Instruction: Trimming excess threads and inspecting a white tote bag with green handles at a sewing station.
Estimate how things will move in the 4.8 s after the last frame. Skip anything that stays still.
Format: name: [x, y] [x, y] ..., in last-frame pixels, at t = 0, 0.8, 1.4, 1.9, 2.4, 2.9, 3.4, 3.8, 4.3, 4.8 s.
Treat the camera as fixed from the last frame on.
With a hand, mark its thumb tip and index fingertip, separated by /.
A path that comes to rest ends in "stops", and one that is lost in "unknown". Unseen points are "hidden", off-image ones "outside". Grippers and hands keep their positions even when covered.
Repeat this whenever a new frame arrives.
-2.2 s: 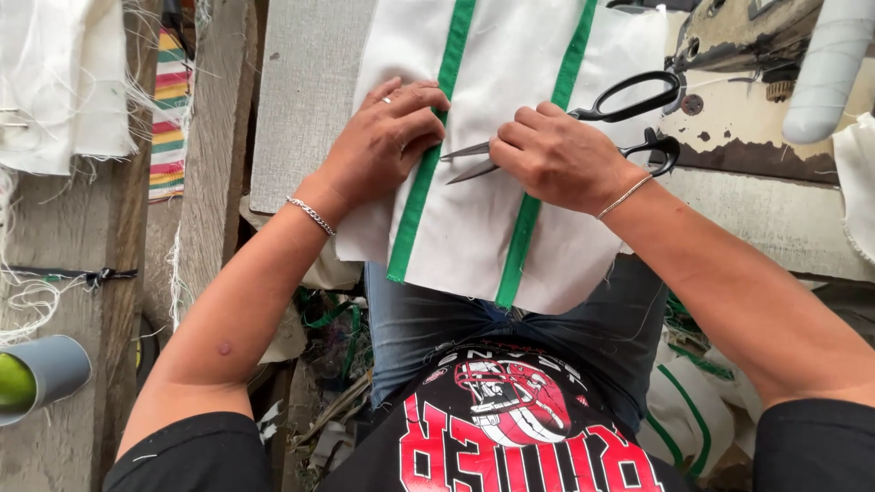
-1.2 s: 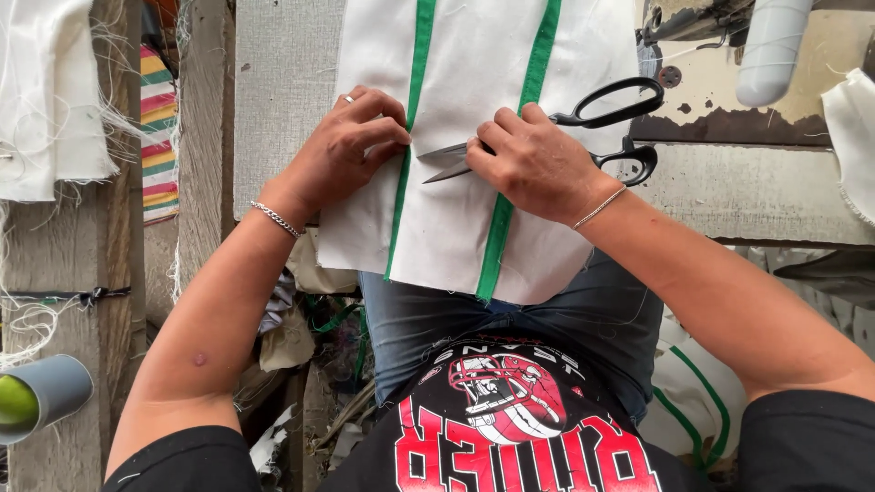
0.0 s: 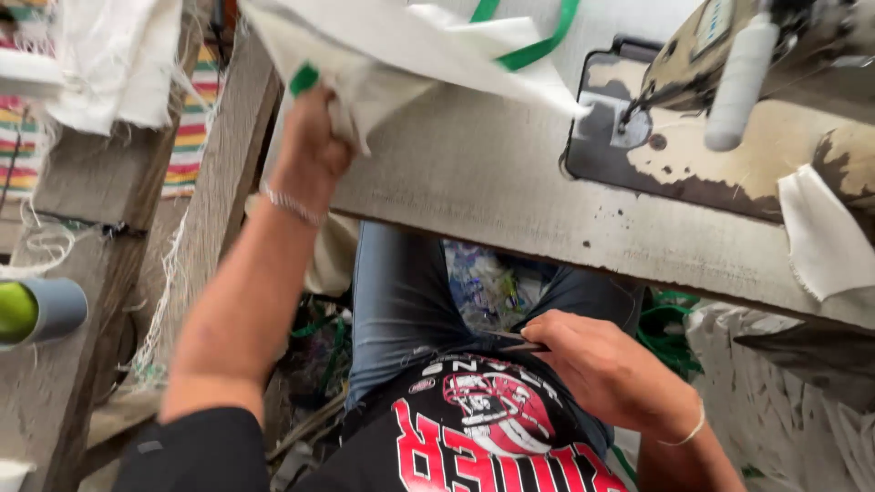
white tote bag with green handles: [396, 55] [393, 153] [385, 169] [394, 168] [392, 168] [394, 168] [405, 162] [403, 164] stops
black tailor's scissors: [561, 353] [461, 154] [501, 243] [501, 243] [505, 244] [508, 248] [491, 248] [504, 250] [510, 250] [511, 251]
left hand: [342, 62]/[351, 73] [377, 189]/[380, 165] [400, 224]/[383, 202] [402, 226]/[384, 202] [404, 229]/[380, 199] [406, 232]/[379, 201] [409, 225]/[388, 196] [410, 223]/[390, 196] [412, 227]/[386, 199] [409, 229]/[393, 203]
right hand: [547, 347]/[527, 341] [392, 134]/[381, 88] [459, 238]/[460, 208] [455, 234]/[454, 195] [459, 237]/[458, 198] [464, 242]/[462, 200] [458, 231]/[471, 193] [460, 239]/[469, 196] stops

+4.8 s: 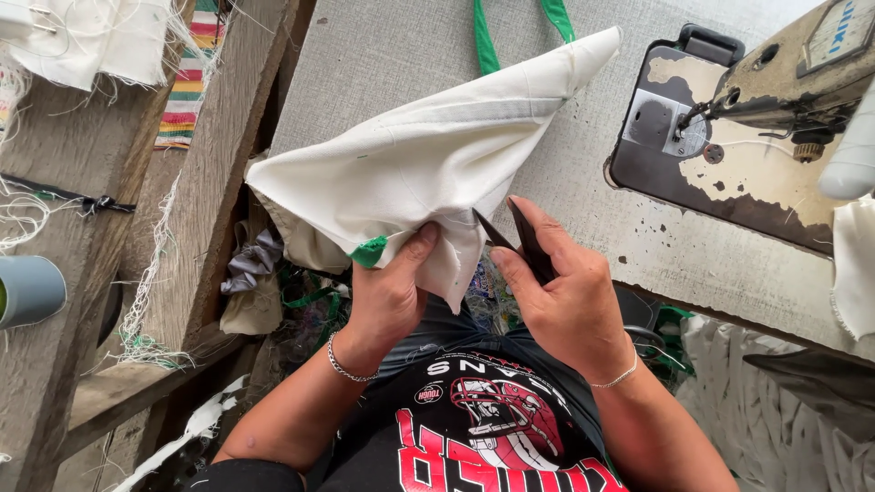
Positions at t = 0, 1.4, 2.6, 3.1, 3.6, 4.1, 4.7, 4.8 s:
white tote bag with green handles: [427, 161] [439, 163] [449, 176] [455, 174] stops
black tailor's scissors: [550, 273] [541, 262] [545, 246] [531, 244] stops
left hand: [433, 233]/[415, 200] [440, 237]/[429, 206] [370, 203]/[379, 179] [418, 168]/[426, 184] [401, 213]/[403, 200] [410, 210]/[414, 188] [412, 223]/[416, 198] [414, 199]/[430, 178]
right hand: [500, 256]/[514, 203] [499, 238]/[496, 207] [491, 222]/[487, 200] [480, 218]/[473, 192] [489, 224]/[510, 241] [488, 228]/[514, 243] [488, 223]/[499, 225] [485, 218]/[495, 217]

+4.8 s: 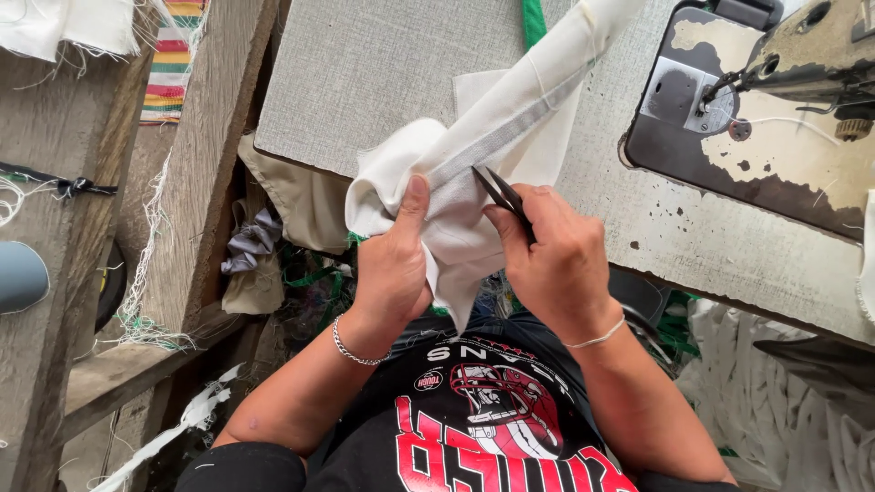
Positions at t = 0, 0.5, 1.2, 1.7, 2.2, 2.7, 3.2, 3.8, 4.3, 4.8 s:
white tote bag with green handles: [465, 161] [466, 159] [467, 164] [461, 152] [481, 105] [512, 137] [498, 135] [496, 131] [493, 134] [446, 133]
black tailor's scissors: [539, 235] [539, 233] [547, 226] [605, 222] [761, 201] stops
left hand: [416, 183]/[433, 159] [423, 183]/[433, 164] [436, 204]/[435, 186] [427, 202]/[400, 170] [509, 268]/[571, 199] [514, 207]/[507, 180] [503, 182]/[508, 134] [499, 182]/[508, 126] [501, 176]/[526, 144] [485, 127]/[460, 120]
right hand: [492, 204]/[503, 203] [487, 203]/[498, 179] [498, 193]/[505, 164] [541, 186]/[550, 181] [692, 156]/[702, 126] [561, 186]/[545, 170] [530, 183]/[541, 165] [535, 195]/[531, 172] [540, 177]/[545, 182] [529, 163]/[534, 145]

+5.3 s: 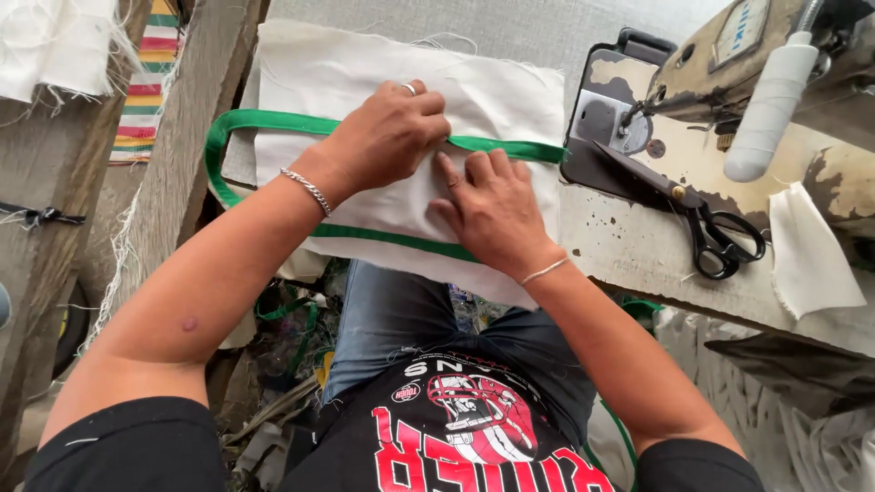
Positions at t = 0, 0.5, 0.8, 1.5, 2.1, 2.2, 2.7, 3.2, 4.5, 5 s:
white tote bag with green handles: [407, 157] [438, 161] [446, 162] [452, 167] [485, 184] [488, 185] [483, 184] [480, 186] [461, 177] [461, 177]
black tailor's scissors: [684, 202] [684, 202] [684, 202] [683, 208] [615, 258] [561, 240] [549, 227] [550, 224] [561, 221] [535, 205]
left hand: [425, 128]/[422, 143] [429, 133]/[443, 127] [433, 122]/[429, 130] [440, 119]/[441, 125] [463, 166]/[473, 144] [465, 167]/[473, 145] [467, 168]/[475, 153] [477, 182]/[477, 163] [422, 128]/[420, 105] [438, 131]/[445, 122]
right hand: [431, 202]/[443, 156] [472, 181]/[460, 148] [438, 183]/[444, 132] [648, 172]/[666, 151] [589, 234]/[573, 237] [531, 213]/[539, 227] [501, 207]/[519, 194] [507, 197]/[519, 188] [511, 204]/[528, 204] [486, 180]/[504, 177]

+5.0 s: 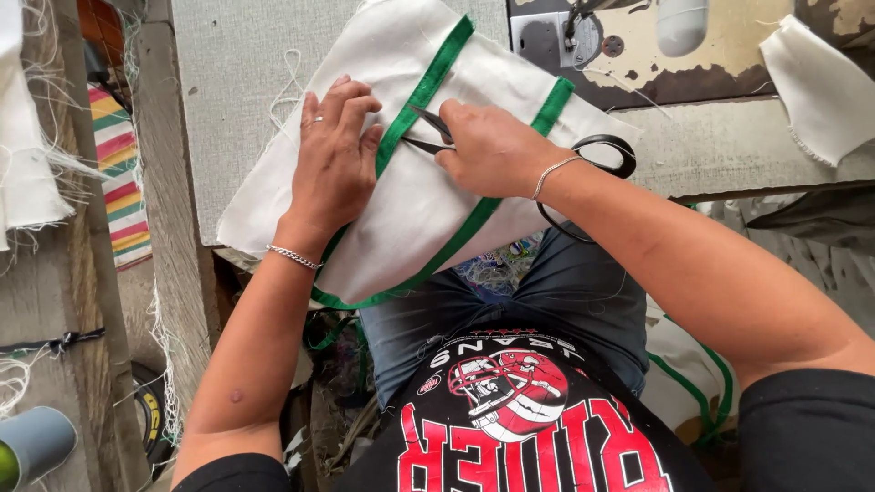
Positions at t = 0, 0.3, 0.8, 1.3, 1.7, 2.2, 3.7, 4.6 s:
white tote bag with green handles: [417, 161] [417, 163] [418, 165] [417, 162] [416, 161] [416, 162] [417, 179] [419, 177]
black tailor's scissors: [506, 157] [510, 160] [512, 172] [503, 172] [505, 159] [509, 154] [536, 140] [559, 132]
left hand: [375, 126]/[380, 114] [412, 157]/[380, 111] [437, 171]/[388, 110] [439, 174]/[388, 111] [441, 179]/[385, 110] [441, 180]/[393, 106] [451, 165]/[429, 102] [426, 133]/[425, 102]
right hand: [443, 154]/[460, 143] [449, 156]/[470, 146] [450, 165]/[470, 149] [444, 162]/[464, 150] [443, 142]/[464, 120] [445, 142]/[458, 109] [467, 129]/[489, 98] [495, 110]/[514, 85]

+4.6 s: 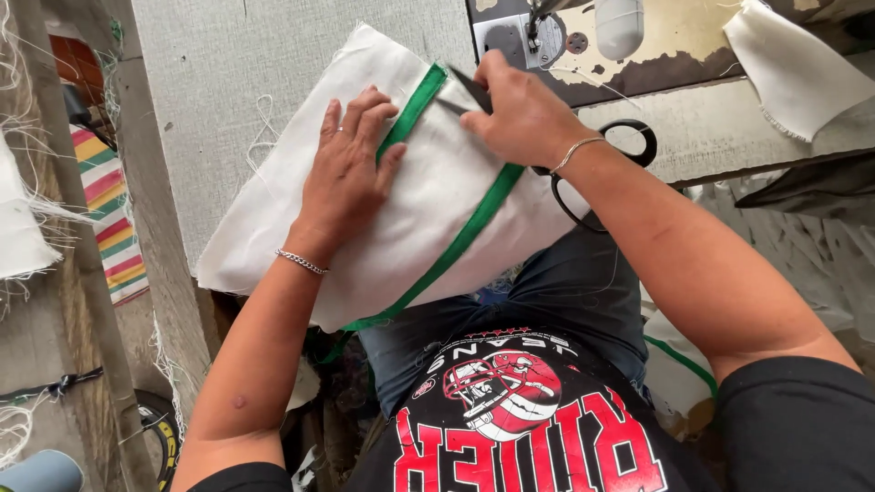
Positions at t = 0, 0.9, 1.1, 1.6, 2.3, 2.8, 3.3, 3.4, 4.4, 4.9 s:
white tote bag with green handles: [396, 189] [392, 191] [396, 194] [402, 187] [405, 185] [397, 186] [397, 185] [396, 185] [305, 140] [377, 155]
black tailor's scissors: [530, 131] [531, 129] [540, 133] [607, 160] [539, 131] [533, 129] [544, 131] [552, 138] [569, 249] [481, 177]
left hand: [399, 145]/[395, 115] [398, 151]/[397, 131] [399, 152]/[398, 136] [401, 158]/[400, 137] [428, 88]/[426, 75] [421, 99]/[428, 85] [416, 86]/[417, 72] [418, 87]/[418, 74] [379, 185]/[313, 126] [326, 179]/[306, 162]
right hand: [465, 116]/[482, 90] [473, 97]/[501, 79] [484, 106]/[510, 89] [534, 142]/[558, 117] [478, 109]/[498, 79] [480, 104]/[501, 76] [491, 103]/[509, 80] [500, 110]/[519, 87] [512, 258]/[517, 232] [428, 195]/[434, 169]

